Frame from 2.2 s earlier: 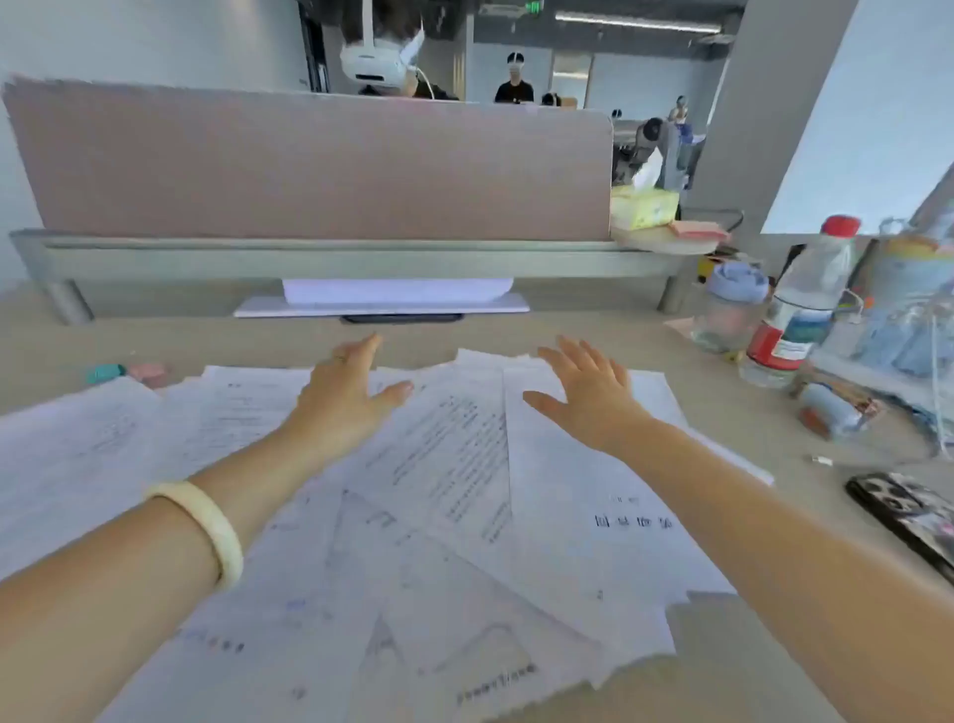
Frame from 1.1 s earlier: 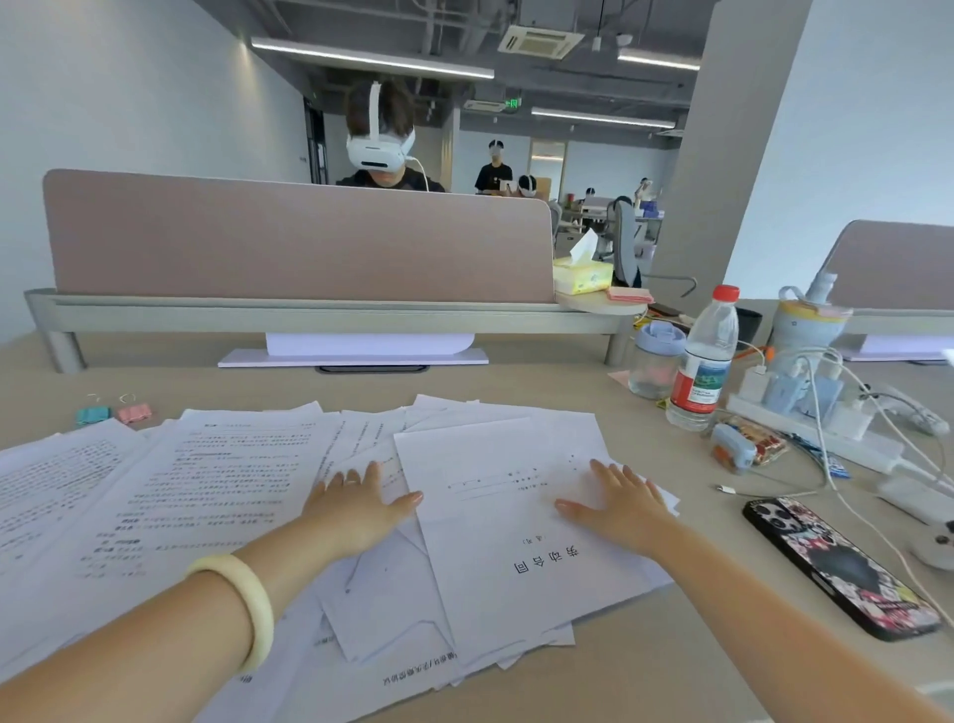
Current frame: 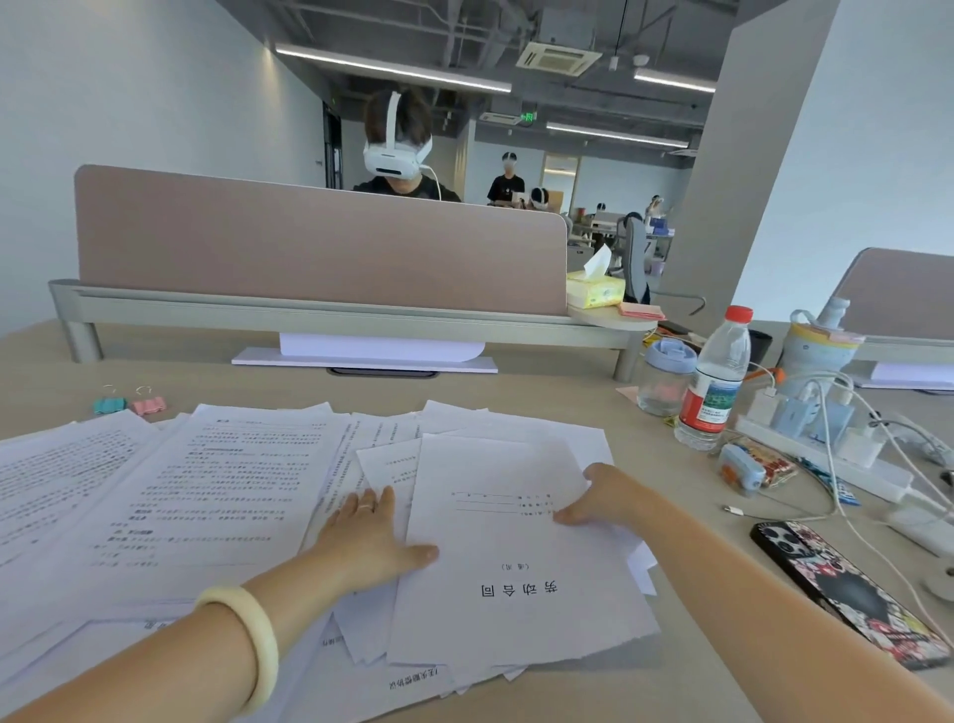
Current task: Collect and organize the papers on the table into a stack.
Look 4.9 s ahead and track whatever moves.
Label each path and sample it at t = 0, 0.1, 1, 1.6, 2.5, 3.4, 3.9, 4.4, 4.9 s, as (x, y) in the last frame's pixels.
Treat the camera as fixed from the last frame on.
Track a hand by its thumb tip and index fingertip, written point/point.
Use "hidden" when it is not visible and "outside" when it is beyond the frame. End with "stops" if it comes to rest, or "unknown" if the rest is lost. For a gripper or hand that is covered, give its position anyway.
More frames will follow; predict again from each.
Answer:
stack of white printed papers: (507, 537) (502, 536) (589, 513) (696, 388) (418, 379) (358, 387) (236, 483) (226, 551) (217, 497)
left hand: (438, 543)/(385, 476) (437, 542)/(387, 475) (445, 532)/(402, 478) (579, 428)/(522, 416) (341, 356)/(331, 330) (273, 396)/(258, 388) (146, 453)/(141, 432) (143, 521)/(105, 491) (126, 488)/(139, 459)
right hand: (558, 515)/(579, 495) (554, 522)/(572, 514) (661, 498)/(662, 492) (841, 377)/(825, 373) (481, 369)/(486, 327) (421, 400)/(430, 371) (302, 479)/(322, 445) (302, 501)/(357, 451) (408, 476)/(421, 454)

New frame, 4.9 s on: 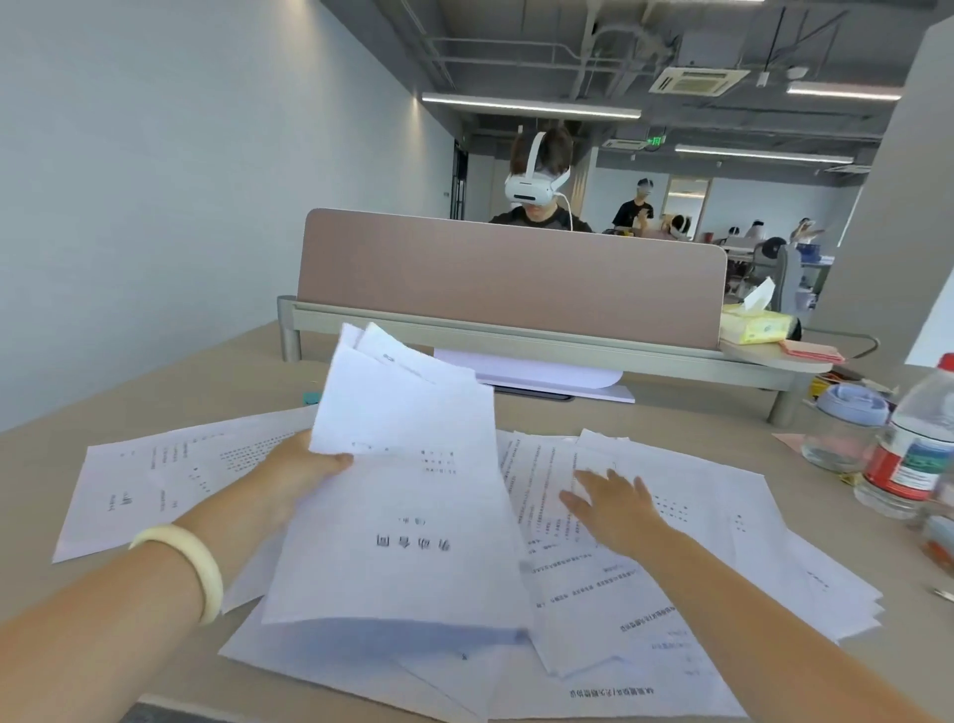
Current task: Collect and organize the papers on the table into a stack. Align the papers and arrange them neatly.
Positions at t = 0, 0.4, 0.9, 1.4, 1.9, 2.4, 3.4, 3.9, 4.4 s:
stack of white printed papers: (410, 484) (475, 534) (530, 543) (517, 554) (572, 470) (576, 516) (580, 392) (581, 386) (591, 414)
left hand: (351, 466)/(355, 444) (404, 515)/(402, 507) (449, 512)/(444, 499) (443, 519)/(438, 496) (504, 463)/(455, 441) (508, 490)/(513, 458) (526, 336)/(508, 310) (519, 333)/(505, 312) (526, 427)/(515, 401)
right hand: (566, 493)/(573, 474) (585, 512)/(605, 505) (602, 503)/(618, 491) (552, 531)/(575, 536) (641, 475)/(623, 449) (638, 504)/(614, 475) (679, 293)/(676, 294) (671, 324)/(680, 327) (646, 428)/(657, 408)

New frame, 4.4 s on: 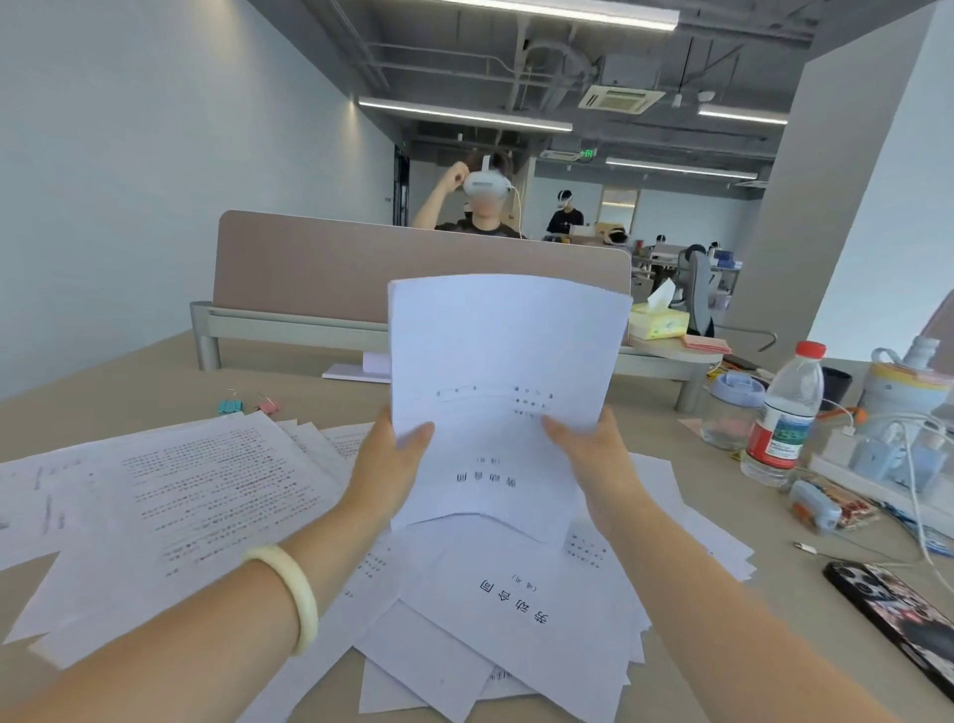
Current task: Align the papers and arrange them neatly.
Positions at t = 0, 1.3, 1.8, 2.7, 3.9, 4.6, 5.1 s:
stack of white printed papers: (495, 405) (539, 563) (596, 435) (445, 380) (224, 479) (214, 498) (374, 495)
left hand: (433, 421)/(424, 397) (481, 533)/(458, 505) (502, 442)/(456, 410) (385, 400)/(389, 391) (130, 535)/(108, 536) (127, 543)/(114, 507) (189, 541)/(169, 525)
right hand: (543, 415)/(555, 397) (600, 534)/(642, 482) (654, 400)/(649, 367) (507, 376)/(520, 354) (297, 441)/(283, 436) (293, 453)/(281, 429) (447, 492)/(433, 488)

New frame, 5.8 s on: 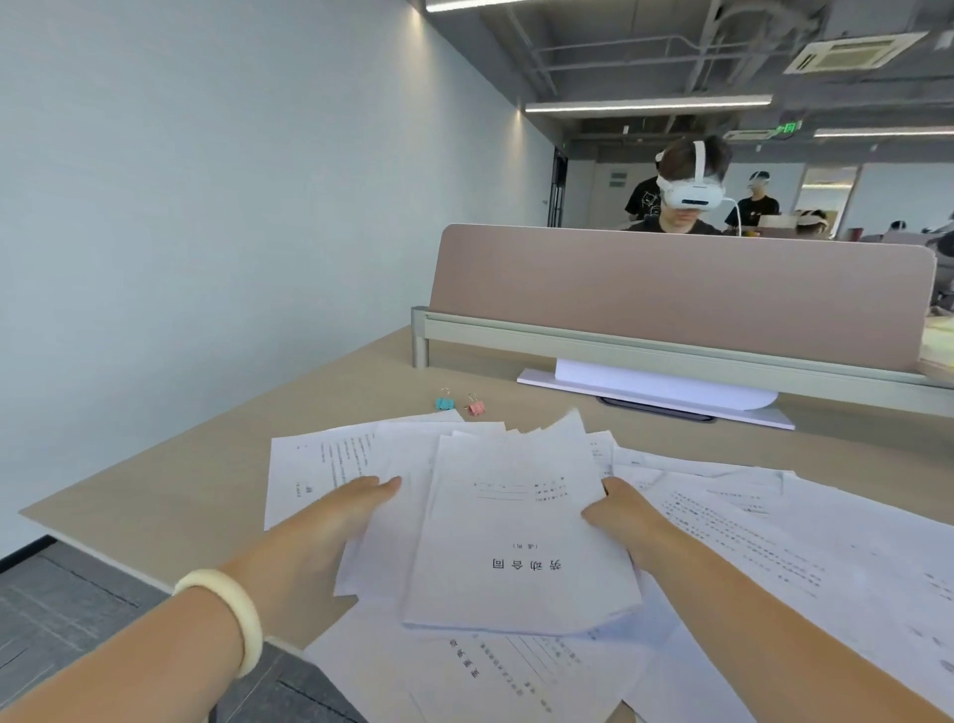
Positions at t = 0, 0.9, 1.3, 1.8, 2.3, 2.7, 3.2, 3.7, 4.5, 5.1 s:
stack of white printed papers: (519, 522) (473, 500) (484, 611) (483, 611) (490, 615) (588, 580) (691, 436) (672, 442) (673, 444) (642, 436)
left hand: (410, 476)/(382, 481) (401, 500)/(408, 471) (426, 555)/(426, 531) (428, 559)/(422, 535) (428, 559)/(424, 528) (456, 544)/(438, 513) (589, 428)/(581, 401) (597, 403)/(579, 373) (584, 437)/(568, 412) (545, 451)/(546, 440)
right hand: (592, 515)/(579, 509) (620, 494)/(631, 504) (655, 532)/(671, 525) (661, 522)/(689, 529) (625, 535)/(609, 534) (652, 561)/(640, 531) (775, 426)/(754, 385) (754, 376)/(749, 360) (755, 436)/(777, 413) (729, 486)/(725, 462)

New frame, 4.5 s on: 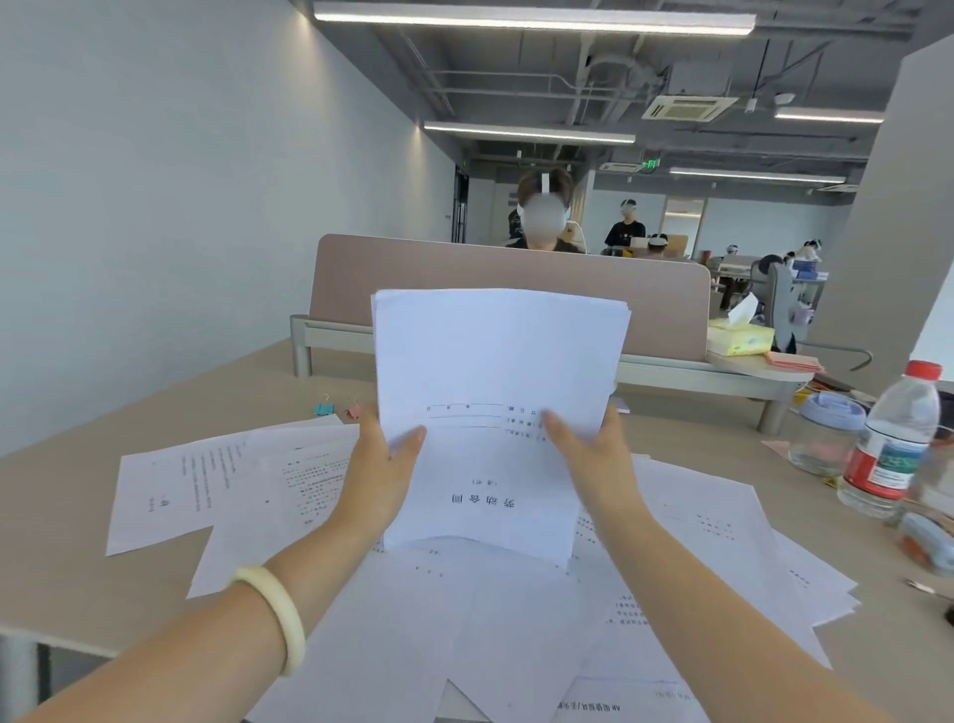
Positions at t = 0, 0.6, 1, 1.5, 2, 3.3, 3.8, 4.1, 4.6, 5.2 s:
stack of white printed papers: (492, 420) (474, 418) (377, 568) (393, 562) (458, 476) (511, 534) (571, 558) (607, 547) (599, 413) (584, 426)
left hand: (421, 420)/(407, 400) (393, 437)/(394, 428) (311, 532)/(307, 513) (328, 539)/(327, 525) (390, 475)/(396, 443) (434, 513)/(434, 488) (507, 526)/(514, 503) (519, 517)/(486, 484) (528, 404)/(530, 380) (534, 341)/(502, 311)
right hand: (549, 409)/(568, 390) (539, 452)/(537, 433) (443, 570)/(453, 551) (447, 562)/(473, 530) (641, 520)/(665, 509) (633, 525)/(612, 504) (634, 566)/(622, 546) (678, 553)/(663, 533) (683, 415)/(669, 395) (650, 372)/(657, 354)

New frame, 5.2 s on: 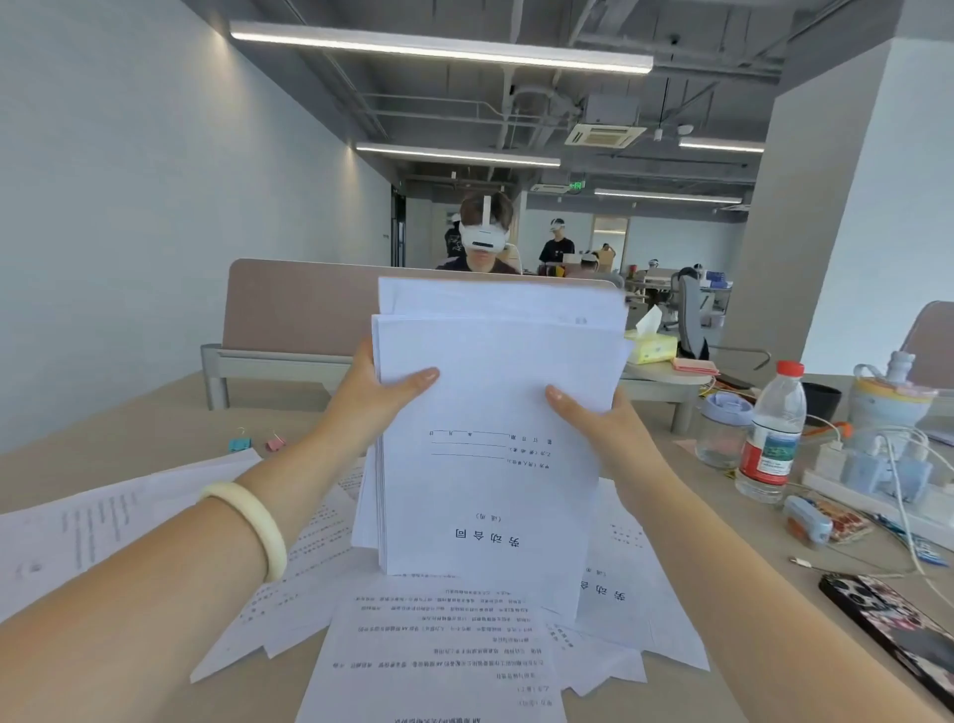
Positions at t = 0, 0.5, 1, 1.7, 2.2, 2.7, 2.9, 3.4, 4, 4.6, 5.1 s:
stack of white printed papers: (489, 444) (492, 450) (494, 441) (488, 421) (385, 485) (286, 545) (278, 548) (313, 491) (426, 610) (422, 533) (524, 583)
left hand: (436, 364)/(405, 335) (433, 444)/(431, 429) (443, 440)/(429, 413) (419, 466)/(413, 441) (318, 503)/(314, 490) (208, 572)/(185, 571) (209, 570)/(195, 555) (232, 507)/(240, 491) (353, 591)/(348, 553) (357, 519)/(359, 479) (452, 560)/(454, 538)
right hand: (544, 388)/(553, 370) (555, 411)/(565, 400) (557, 407)/(575, 387) (547, 466)/(545, 456) (452, 468)/(444, 457) (347, 511)/(349, 499) (334, 513)/(337, 500) (373, 470)/(371, 445) (490, 584)/(497, 561) (598, 569)/(619, 540) (613, 513)/(617, 521)

